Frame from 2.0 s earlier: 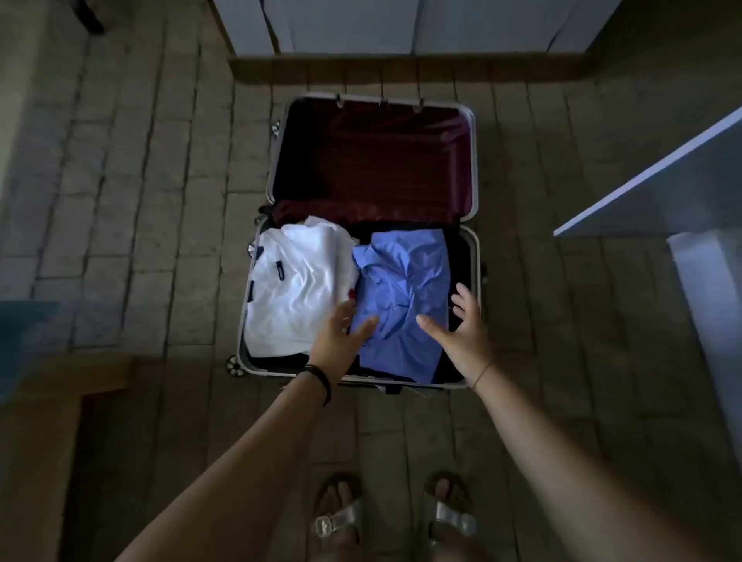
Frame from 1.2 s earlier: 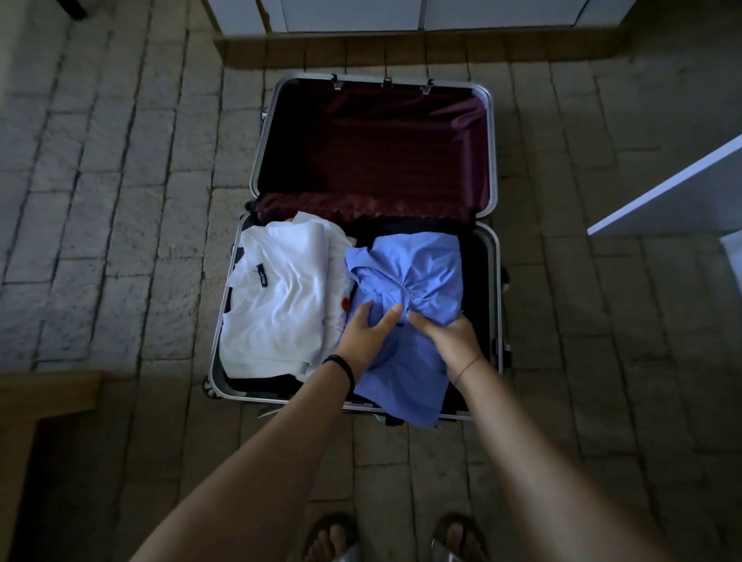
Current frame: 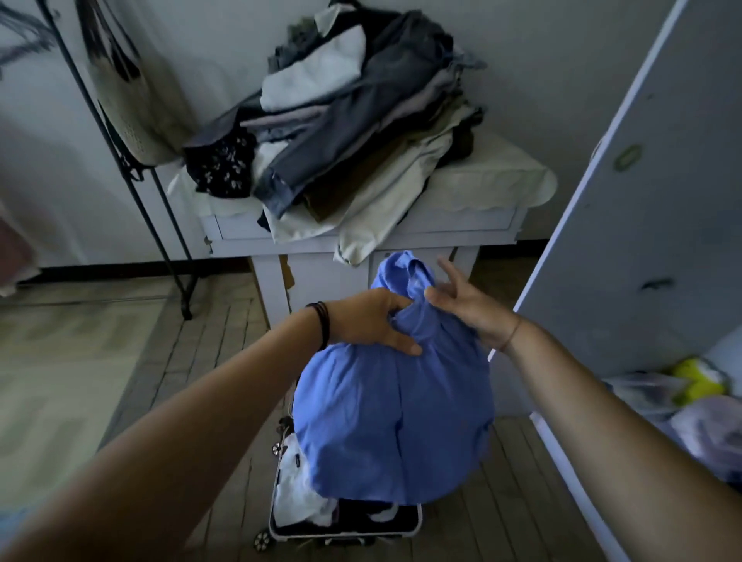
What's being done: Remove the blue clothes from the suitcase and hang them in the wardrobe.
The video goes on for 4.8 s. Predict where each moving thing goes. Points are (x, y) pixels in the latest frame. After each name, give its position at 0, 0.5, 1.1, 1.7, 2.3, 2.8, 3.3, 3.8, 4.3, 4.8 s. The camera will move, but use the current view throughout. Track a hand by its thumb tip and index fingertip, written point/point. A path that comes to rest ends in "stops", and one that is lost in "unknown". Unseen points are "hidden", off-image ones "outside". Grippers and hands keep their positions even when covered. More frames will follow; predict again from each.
blue blouse: (397, 400) (395, 413) (460, 403) (648, 435) outside outside outside outside outside outside
left hand: (422, 348)/(422, 334) (405, 364)/(407, 283) (452, 306)/(451, 283) (603, 301)/(608, 288) outside outside outside outside outside outside
right hand: (419, 289)/(435, 260) (442, 277)/(435, 281) (567, 284)/(569, 293) outside outside outside outside outside outside outside

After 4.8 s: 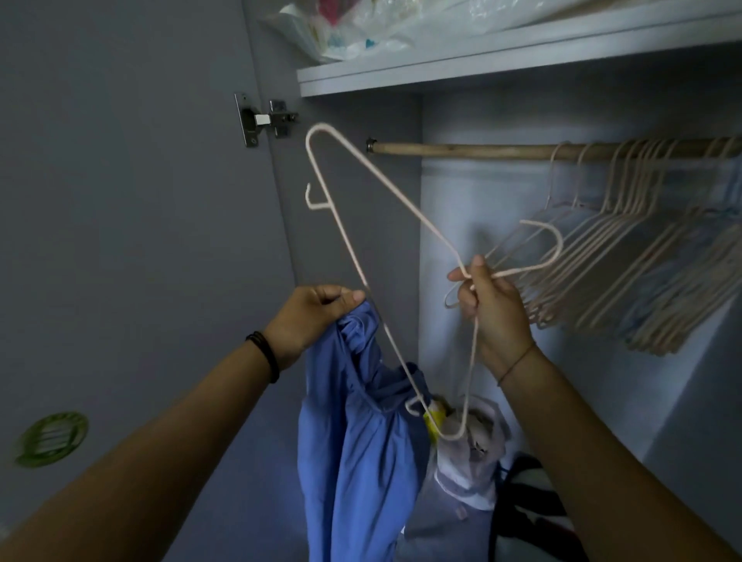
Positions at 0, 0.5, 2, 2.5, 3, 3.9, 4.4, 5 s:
blue blouse: (359, 452) (362, 450) (342, 438) (341, 414) (378, 417) (392, 431) (402, 466) (434, 463)
pale pink hanger: (423, 284) (447, 241) (512, 239) (367, 332) (405, 339) (437, 352) (412, 345) (442, 336)
left hand: (361, 295)/(367, 308) (350, 293)/(356, 306) (322, 273)/(329, 289) (274, 244)/(287, 259) (279, 280)/(288, 294) (286, 280)/(292, 290) (354, 319)/(339, 338) (324, 330)/(326, 345)
right hand: (478, 256)/(450, 277) (508, 227)/(489, 244) (514, 248)/(510, 272) (406, 308)/(416, 333) (454, 311)/(462, 342) (474, 325)/(489, 358) (396, 309)/(414, 341) (427, 304)/(436, 332)

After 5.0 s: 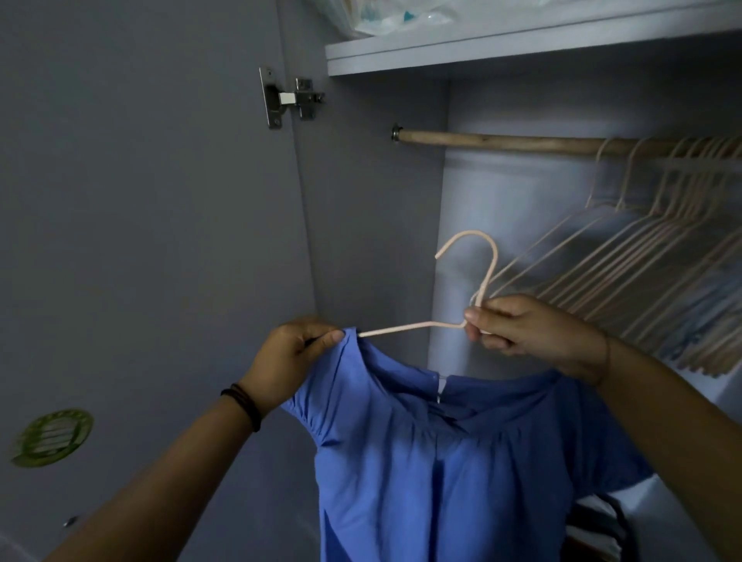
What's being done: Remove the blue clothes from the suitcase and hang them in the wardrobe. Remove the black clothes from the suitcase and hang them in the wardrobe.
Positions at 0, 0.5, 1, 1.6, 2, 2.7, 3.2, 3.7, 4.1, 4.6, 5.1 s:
blue blouse: (446, 469) (432, 457) (460, 473) (393, 362) (387, 321) (401, 312) (406, 307) stops
pale pink hanger: (470, 342) (426, 319) (432, 340) (424, 232) (412, 189) (410, 199) (405, 203) stops
left hand: (344, 331)/(347, 347) (345, 312)/(348, 326) (435, 320)/(447, 345) (430, 233)/(441, 234) (415, 192)/(423, 186) (401, 205)/(412, 209) (324, 315)/(334, 308) outside outside outside outside
right hand: (461, 309)/(469, 341) (550, 367)/(541, 372) (527, 414)/(512, 425) (390, 289)/(404, 256) (388, 217)/(394, 199) (377, 245)/(387, 226) (350, 318)/(360, 292) outside outside outside outside

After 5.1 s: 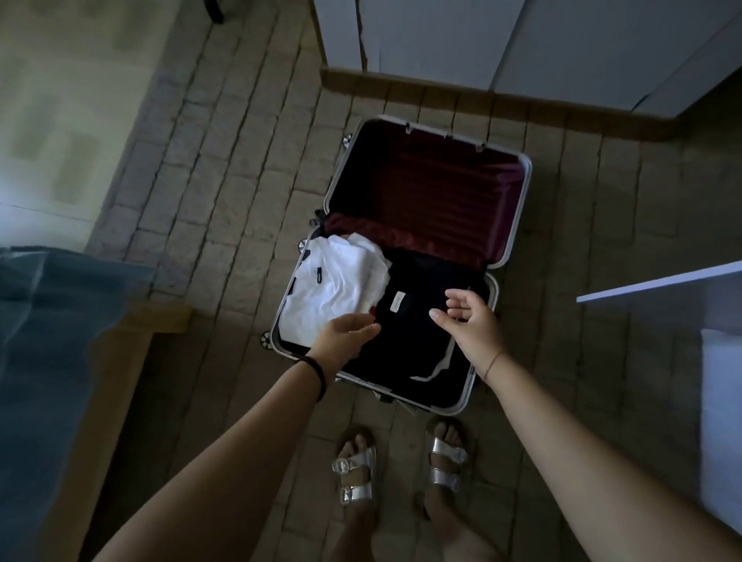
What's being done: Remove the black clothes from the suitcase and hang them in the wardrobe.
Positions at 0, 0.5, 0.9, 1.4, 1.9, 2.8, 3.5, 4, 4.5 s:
black T-shirt with pink letters: (420, 324) (420, 324) (417, 306) (431, 315) (488, 269) hidden hidden hidden hidden
left hand: (378, 327)/(374, 322) (407, 328)/(388, 319) (406, 325)/(395, 315) (418, 323)/(380, 297) (440, 243)/(399, 242) unknown
right hand: (431, 312)/(442, 294) (425, 321)/(444, 315) (414, 312)/(430, 307) (442, 323)/(443, 320) (504, 287)/(506, 262) unknown

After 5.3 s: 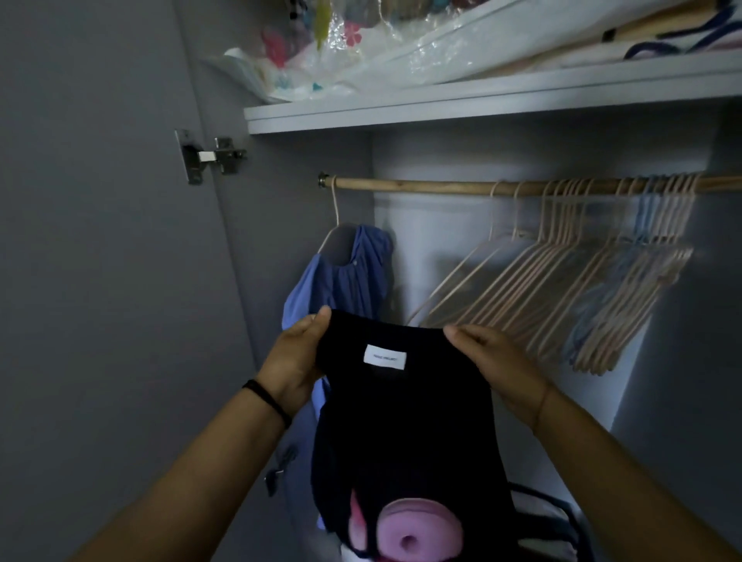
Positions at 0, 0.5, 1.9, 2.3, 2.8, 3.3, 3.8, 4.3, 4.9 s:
black T-shirt with pink letters: (406, 440) (351, 410) (315, 475) (301, 507) (323, 480) (337, 470) (333, 468) (359, 488) (399, 502)
pale pink hanger: (487, 263) (486, 263) (399, 361) (410, 313) (350, 334) (371, 352) (365, 382) (386, 411) (388, 390)
left hand: (331, 308)/(344, 324) (355, 282)/(350, 301) (330, 327)/(335, 341) (314, 343)/(322, 361) (318, 343)/(317, 364) (288, 312)/(305, 331) (278, 307)/(289, 328) (248, 322)/(259, 345) (335, 351)/(317, 381)
right hand: (440, 323)/(441, 348) (452, 241)/(456, 254) (423, 323)/(401, 334) (466, 293)/(448, 310) (408, 312)/(397, 341) (425, 333)/(411, 349) (403, 357)/(401, 375) (425, 393)/(429, 412) (363, 366)/(372, 372)

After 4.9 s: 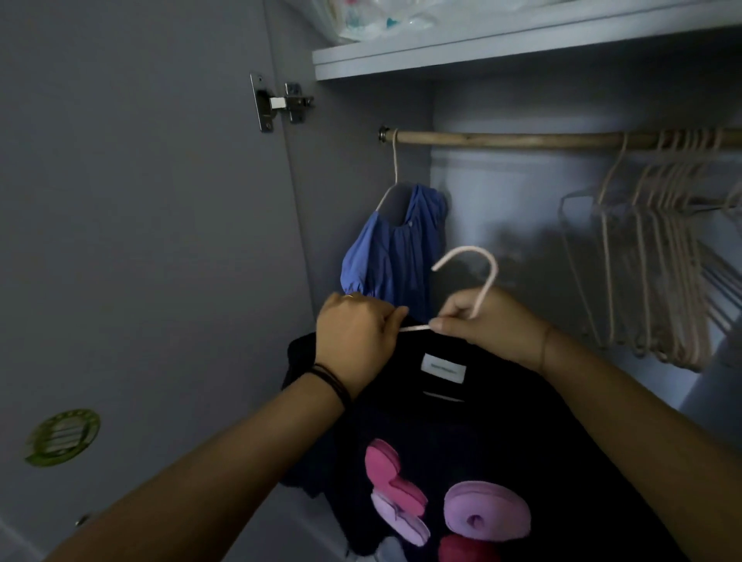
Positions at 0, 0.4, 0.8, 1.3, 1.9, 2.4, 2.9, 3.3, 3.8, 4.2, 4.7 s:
black T-shirt with pink letters: (464, 452) (458, 448) (420, 443) (477, 478) (535, 446) (478, 345) (453, 323) (426, 333) (417, 313) stops
pale pink hanger: (458, 345) (462, 329) (420, 323) (459, 356) (512, 296) (481, 180) (440, 185) (428, 198) (420, 202) (420, 202) hidden
left hand: (401, 305)/(380, 333) (378, 317)/(364, 340) (334, 310)/(331, 331) (369, 329)/(367, 333) (569, 334)/(574, 336) (487, 199)/(497, 189) (444, 203)/(451, 196) (428, 221)/(425, 214) (343, 380)/(329, 344) outside unknown
right hand: (428, 322)/(438, 328) (435, 306)/(438, 304) (511, 360)/(515, 375) (632, 468)/(620, 468) (569, 366)/(544, 396) (480, 228)/(472, 210) (435, 241)/(438, 222) (417, 259)/(424, 238) (374, 370)/(366, 327) outside unknown

